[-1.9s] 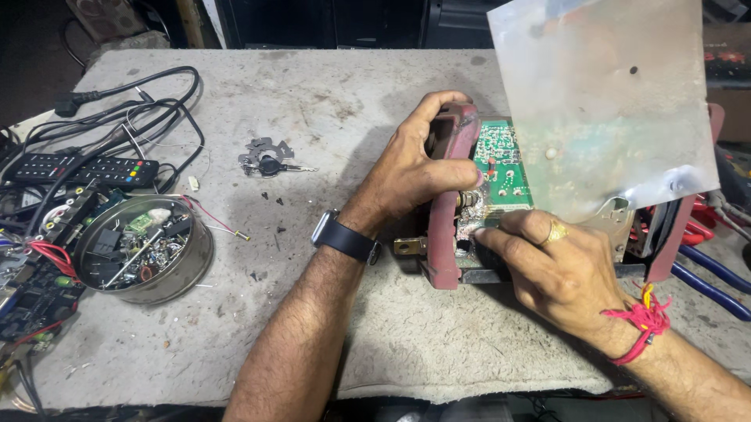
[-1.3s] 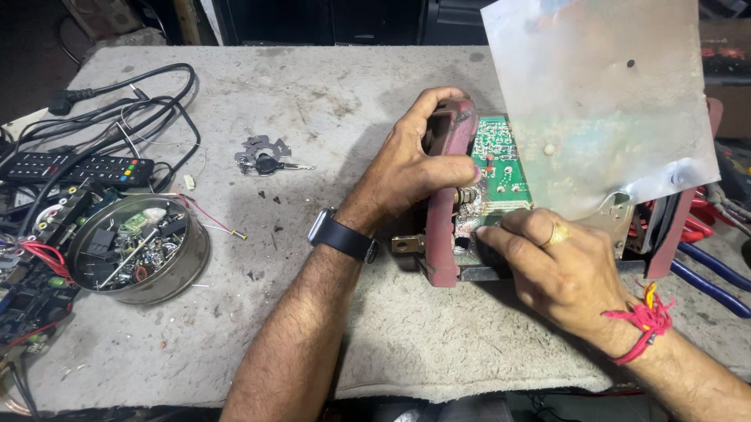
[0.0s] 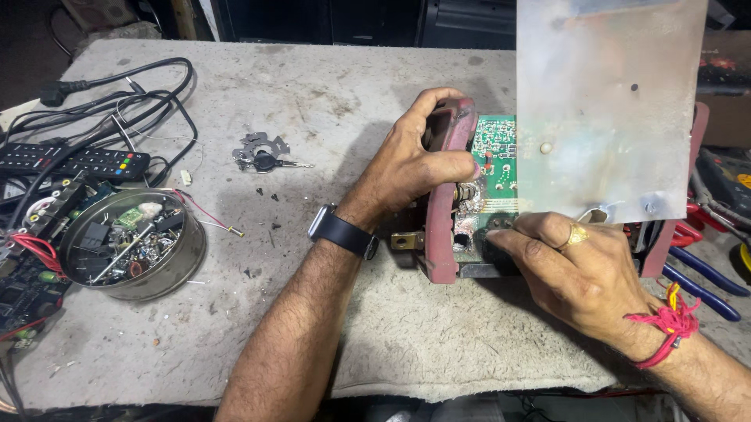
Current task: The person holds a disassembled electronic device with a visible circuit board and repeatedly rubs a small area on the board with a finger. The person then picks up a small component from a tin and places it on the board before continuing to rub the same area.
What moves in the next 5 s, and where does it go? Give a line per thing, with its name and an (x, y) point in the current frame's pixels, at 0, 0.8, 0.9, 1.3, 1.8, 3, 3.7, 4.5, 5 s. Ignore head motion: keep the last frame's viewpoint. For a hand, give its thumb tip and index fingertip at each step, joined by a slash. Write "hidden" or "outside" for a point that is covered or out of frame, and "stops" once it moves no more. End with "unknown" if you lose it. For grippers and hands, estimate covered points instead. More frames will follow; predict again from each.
opened red electronic device with circuit board and plastic flap: (554, 193) (557, 191) (557, 191) (557, 191) (555, 192) (552, 193) (617, 200) (666, 185) (672, 184)
left hand: (467, 170)/(462, 95) (468, 171)/(464, 96) (469, 169)/(462, 94) (466, 165)/(460, 96) (468, 168)/(458, 98) (462, 168)/(455, 97) (521, 178)/(515, 99) (609, 166)/(579, 92) (601, 165)/(578, 90)
right hand: (523, 258)/(493, 240) (514, 263)/(483, 238) (516, 258)/(484, 236) (510, 250)/(490, 233) (513, 265)/(483, 242) (507, 256)/(483, 240) (587, 228)/(596, 217) (651, 243)/(639, 231) (637, 248)/(620, 227)

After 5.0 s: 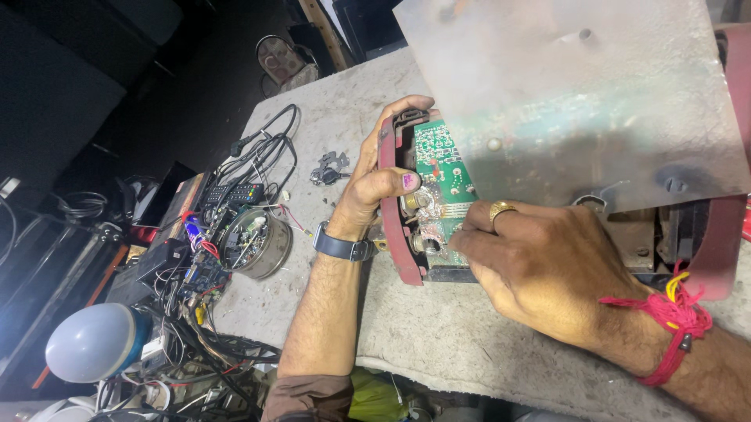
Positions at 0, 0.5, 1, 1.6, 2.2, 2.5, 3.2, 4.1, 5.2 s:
opened red electronic device with circuit board and plastic flap: (556, 182) (555, 188) (527, 189) (426, 189) (393, 192) (388, 187) (387, 186) (386, 189) (403, 179)
left hand: (406, 184)/(425, 101) (403, 187)/(422, 100) (389, 186)/(410, 110) (344, 179)/(364, 112) (333, 179)/(352, 120) (331, 177)/(353, 118) (333, 176)/(352, 120) (328, 180)/(351, 121) (344, 166)/(361, 115)
right hand: (481, 261)/(452, 241) (471, 261)/(444, 250) (449, 260)/(442, 248) (385, 256)/(375, 241) (397, 261)/(361, 241) (376, 251)/(360, 239) (376, 252)/(367, 239) (384, 255)/(365, 240) (378, 234)/(384, 226)

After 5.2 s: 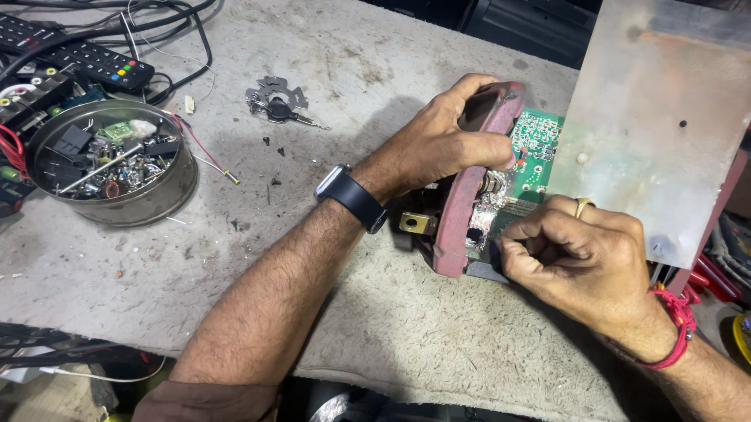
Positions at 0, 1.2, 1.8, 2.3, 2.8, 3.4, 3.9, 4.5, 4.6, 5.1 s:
opened red electronic device with circuit board and plastic flap: (588, 200) (589, 208) (592, 205) (595, 199) (599, 192) (599, 187) (603, 192) (603, 194) (603, 195) (585, 227)
left hand: (506, 151)/(509, 93) (502, 156)/(508, 97) (504, 158)/(509, 96) (511, 158)/(518, 93) (511, 153)/(516, 90) (514, 149)/(517, 87) (518, 154)/(522, 88) (515, 160)/(518, 85) (516, 164)/(519, 85) (504, 206)/(512, 92)
right hand: (507, 246)/(518, 240) (509, 262)/(513, 253) (507, 265)/(507, 249) (519, 250)/(517, 234) (521, 247)/(522, 234) (516, 251)/(521, 233) (522, 263)/(517, 246) (524, 251)/(518, 236) (524, 252)/(519, 237) (492, 288)/(491, 268)

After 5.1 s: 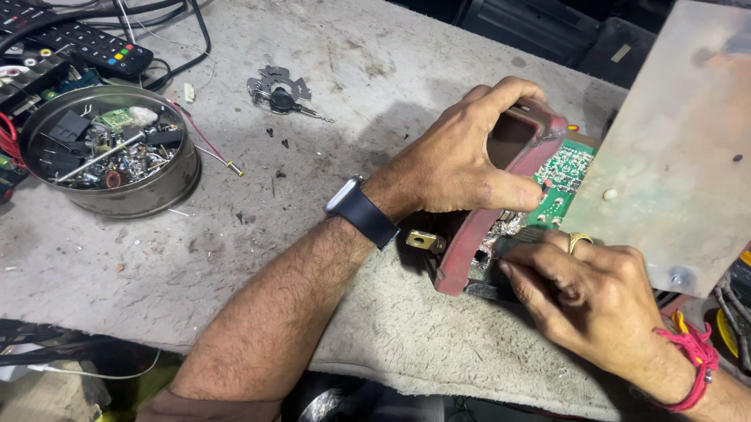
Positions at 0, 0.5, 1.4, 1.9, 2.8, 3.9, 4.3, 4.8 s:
opened red electronic device with circuit board and plastic flap: (606, 223) (604, 249) (584, 244) stops
small thin metal scraping blade: hidden (473, 303) (474, 278) stops
left hand: (528, 202)/(538, 93) (520, 220)/(544, 108) (509, 227)/(544, 113) (511, 225)/(543, 117) (508, 224)/(543, 119) (509, 225)/(545, 121) (513, 226)/(548, 114) (508, 229)/(545, 122)
right hand: (513, 280)/(512, 261) (501, 304)/(492, 288) (494, 290)/(494, 277) (489, 288)/(492, 275) (487, 289)/(490, 277) (486, 287)/(490, 278) (490, 286)/(489, 275) (495, 299)/(484, 277)

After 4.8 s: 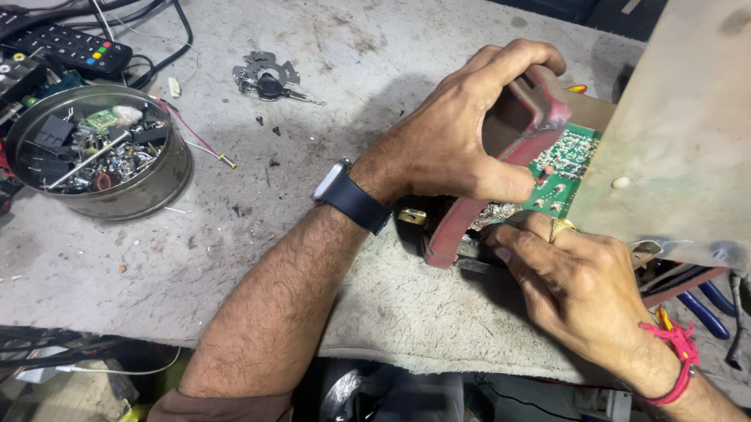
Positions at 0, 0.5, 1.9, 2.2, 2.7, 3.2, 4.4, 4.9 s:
opened red electronic device with circuit board and plastic flap: (603, 195) (599, 195) (593, 199) stops
left hand: (521, 187)/(556, 66) (518, 184)/(548, 68) (512, 184)/(546, 71) (512, 185)/(551, 67) (509, 189)/(548, 68) (504, 193)/(539, 73) (508, 184)/(539, 72) (509, 181)/(539, 62)
right hand: (512, 262)/(499, 240) (505, 255)/(506, 243) (497, 257)/(500, 241) (495, 256)/(493, 242) (497, 266)/(486, 244) (494, 258)/(499, 246) (488, 256)/(490, 245) (484, 261)/(486, 246)

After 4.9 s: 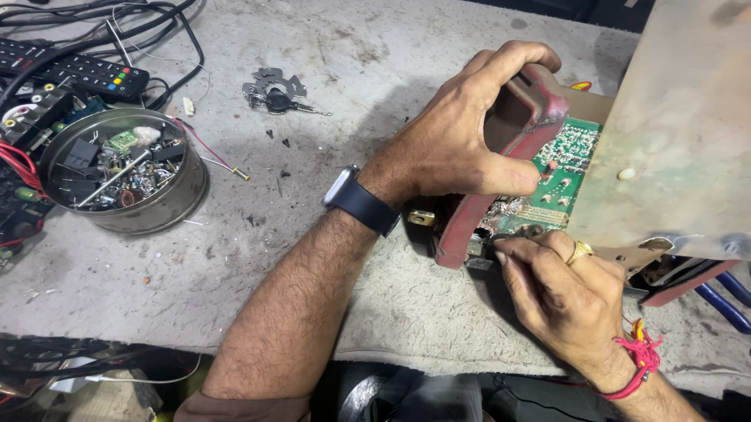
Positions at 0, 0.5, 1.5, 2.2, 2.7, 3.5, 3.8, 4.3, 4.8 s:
opened red electronic device with circuit board and plastic flap: (609, 191) (609, 191) (610, 190) (607, 193) (606, 193) (605, 195) (595, 194) (606, 192) (607, 176)
small thin metal scraping blade: hidden hidden hidden (487, 248) (492, 249) (496, 252) (498, 253) (512, 245) (505, 206)
left hand: (526, 177)/(551, 57) (524, 173)/(547, 59) (528, 170)/(546, 57) (526, 176)/(548, 56) (525, 176)/(547, 56) (525, 178)/(544, 59) (517, 175)/(535, 57) (520, 149)/(516, 47) (523, 138)/(516, 44)
right hand: (504, 257)/(506, 242) (507, 244)/(509, 238) (517, 242)/(504, 236) (504, 251)/(507, 246) (506, 251)/(513, 244) (499, 254)/(502, 245) (517, 253)/(525, 248) (528, 255)/(543, 246) (516, 214)/(524, 203)

